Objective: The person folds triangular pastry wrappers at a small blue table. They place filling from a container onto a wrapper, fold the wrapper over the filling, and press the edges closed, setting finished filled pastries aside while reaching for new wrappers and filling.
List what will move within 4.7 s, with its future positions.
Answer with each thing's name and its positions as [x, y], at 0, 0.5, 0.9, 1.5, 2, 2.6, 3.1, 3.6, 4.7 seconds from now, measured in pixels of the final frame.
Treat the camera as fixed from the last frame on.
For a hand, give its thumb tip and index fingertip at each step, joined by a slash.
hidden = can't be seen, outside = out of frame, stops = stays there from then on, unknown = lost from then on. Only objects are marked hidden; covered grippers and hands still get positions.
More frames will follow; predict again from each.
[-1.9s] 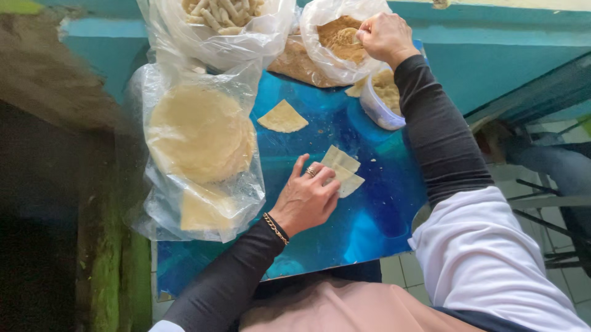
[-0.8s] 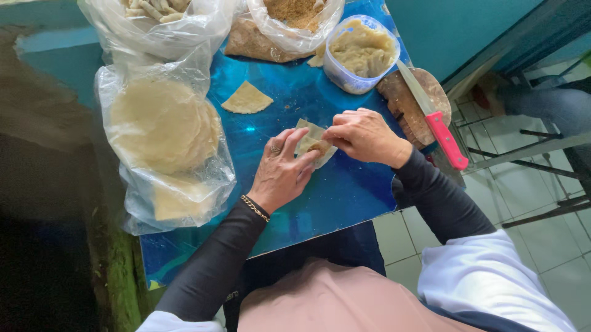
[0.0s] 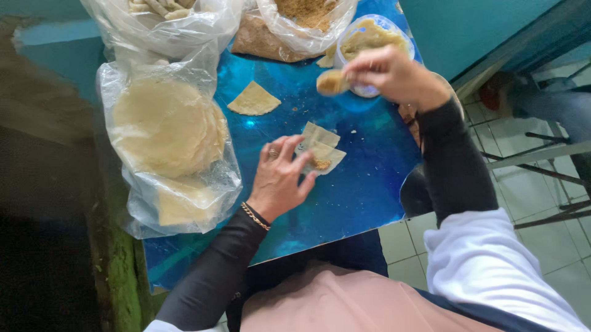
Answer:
small cream plastic spoon: [336, 82] [310, 9] hidden hidden hidden hidden hidden hidden hidden
thin triangular pastry wrapper: [325, 160] [325, 160] [318, 169] [321, 168] [319, 163] [318, 159] [319, 159] [320, 158] [321, 154]
left hand: [313, 175]/[310, 154] [308, 184]/[309, 164] [302, 183]/[298, 177] [316, 184]/[318, 175] [315, 173]/[315, 170] [315, 165]/[310, 167] [317, 169]/[315, 167] [319, 164]/[315, 162] [314, 152]/[310, 156]
right hand: [354, 81]/[346, 78] [321, 8]/[326, 3] [337, 167]/[343, 159] [330, 183]/[331, 170] [326, 179]/[325, 171] [330, 167]/[325, 160] [321, 161]/[326, 150] [322, 160]/[324, 152] [344, 161]/[332, 152]

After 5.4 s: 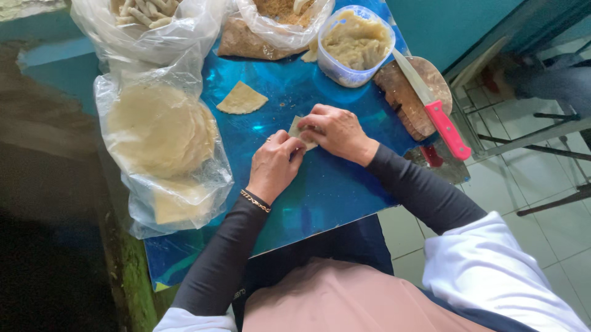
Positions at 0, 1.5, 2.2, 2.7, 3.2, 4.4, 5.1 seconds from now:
thin triangular pastry wrapper: [304, 145] [317, 174] [320, 182] [321, 205] [327, 222] [320, 197] [316, 193]
thin triangular pastry wrapper: [298, 127] [314, 152] [311, 157] [310, 161] [312, 152] [311, 147] [311, 147]
left hand: [302, 151]/[300, 150] [308, 184]/[314, 176] [311, 188]/[314, 180] [314, 208]/[314, 203] [319, 223]/[315, 220] [314, 205]/[313, 204] [318, 197]/[315, 188]
right hand: [303, 135]/[302, 128] [323, 178]/[321, 169] [341, 170]/[323, 157] [334, 162]/[316, 149] [335, 151]/[316, 137] [325, 204]/[326, 196] [326, 197]/[324, 189]

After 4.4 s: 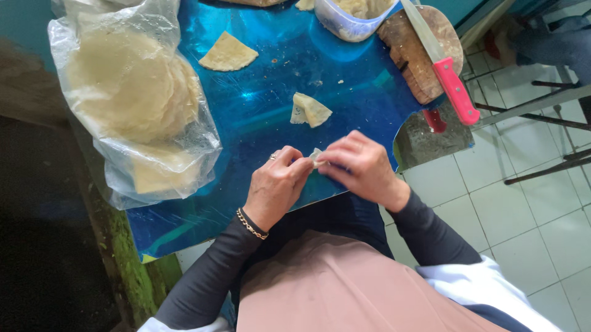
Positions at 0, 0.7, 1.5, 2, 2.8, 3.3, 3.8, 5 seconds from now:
thin triangular pastry wrapper: [316, 160] [311, 155] [285, 117] hidden hidden hidden hidden hidden
thin triangular pastry wrapper: [309, 110] [309, 110] [309, 110] [309, 110] [303, 109] [299, 116] stops
left hand: [309, 169]/[308, 167] [313, 160]/[310, 149] [285, 122]/[292, 130] [279, 120]/[274, 118] [285, 116]/[278, 109] [283, 114]/[276, 110] [292, 137]/[288, 133] [284, 132]/[285, 118]
right hand: [321, 167]/[322, 159] [322, 160]/[319, 151] [292, 115]/[287, 106] unknown

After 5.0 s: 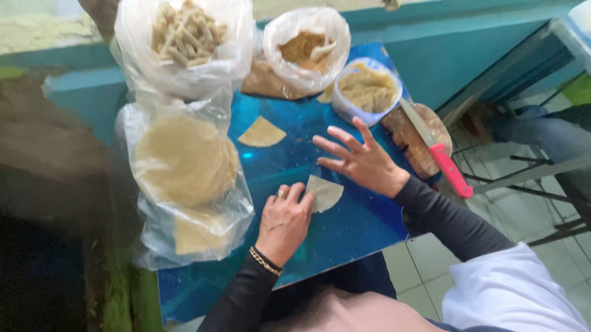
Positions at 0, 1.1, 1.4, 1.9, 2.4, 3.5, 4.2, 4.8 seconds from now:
small cream plastic spoon: [321, 51] [324, 48] [327, 50] [333, 178] [332, 187] hidden hidden hidden
left hand: [309, 207]/[310, 195] [309, 202]/[300, 202] [308, 198]/[300, 195] [310, 201]/[310, 192] [317, 211]/[326, 195] [323, 213]/[324, 198] [313, 206]/[307, 205] [318, 207]/[317, 205]
right hand: [342, 155]/[324, 154] [340, 43]/[338, 45] [345, 44]/[342, 46] [350, 167]/[346, 166] [345, 178]/[341, 174] unknown

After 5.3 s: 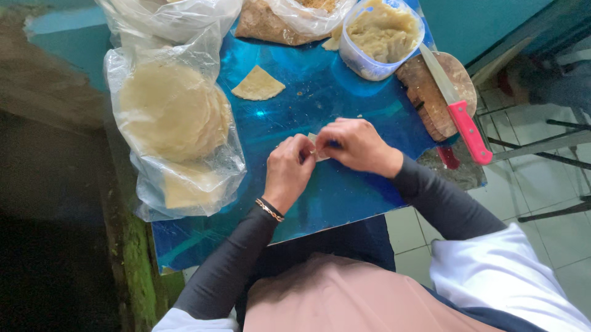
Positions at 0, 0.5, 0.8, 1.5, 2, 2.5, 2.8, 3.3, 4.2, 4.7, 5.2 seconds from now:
thin triangular pastry wrapper: [317, 148] [313, 143] [315, 141] [312, 139] [309, 136] [303, 127] outside hidden hidden hidden hidden
yellowish triangular pastry wrapper stack: [258, 85] [258, 85] [258, 85] [258, 85] [258, 85] [258, 85] [258, 85] [252, 83] [274, 97] [268, 99] [277, 102]
thin triangular pastry wrapper: hidden hidden hidden hidden hidden hidden hidden hidden hidden [328, 75] [304, 137]
left hand: [312, 154]/[311, 151] [316, 160]/[315, 156] [313, 150]/[312, 148] [310, 145]/[307, 146] [310, 139]/[304, 135] [306, 129]/[298, 122] [302, 137]/[297, 134] [293, 133]/[294, 121] [276, 105]/[279, 94] [259, 107]/[261, 101] [262, 110]/[270, 97]
right hand: [322, 153]/[321, 148] [319, 152]/[321, 145] [322, 157]/[323, 146] [318, 152]/[319, 145] [324, 144]/[312, 135] [312, 133]/[300, 119] [257, 3]/outside [263, 90]/[260, 83] [282, 102]/[283, 100] [344, 62]/[337, 62] [309, 137]/[312, 123]

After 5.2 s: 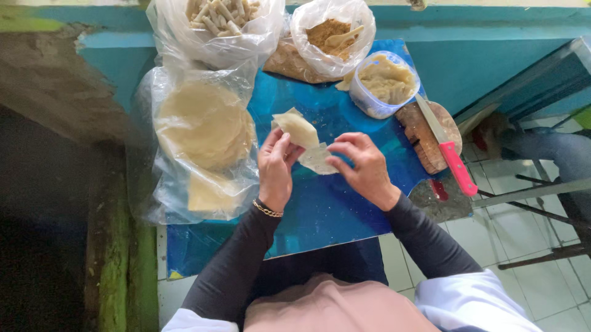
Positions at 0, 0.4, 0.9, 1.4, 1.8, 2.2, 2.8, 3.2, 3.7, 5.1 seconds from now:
yellowish triangular pastry wrapper stack: [297, 128] [305, 133] [310, 133] [322, 142] [312, 100] [272, 84] stops
thin creased pastry wrapper: hidden [286, 121] [286, 121] [286, 121] [286, 121] [281, 122] [333, 170] [325, 173] [342, 199] [342, 184]
left hand: [283, 134]/[291, 124] [305, 145]/[309, 134] [301, 145]/[312, 132] [309, 145]/[311, 139] [326, 171]/[327, 168] [312, 160]/[310, 159] [324, 166]/[327, 157] [312, 167]/[320, 168] [333, 205]/[331, 181] [322, 190]/[326, 186]
right hand: [325, 160]/[328, 149] [315, 144]/[315, 137] [316, 146]/[319, 134] [335, 130]/[327, 129] [315, 91]/[315, 84] [279, 126]/[282, 121] [335, 144]/[330, 141] [327, 189]/[329, 171] [353, 178]/[340, 183] [354, 189]/[352, 184]

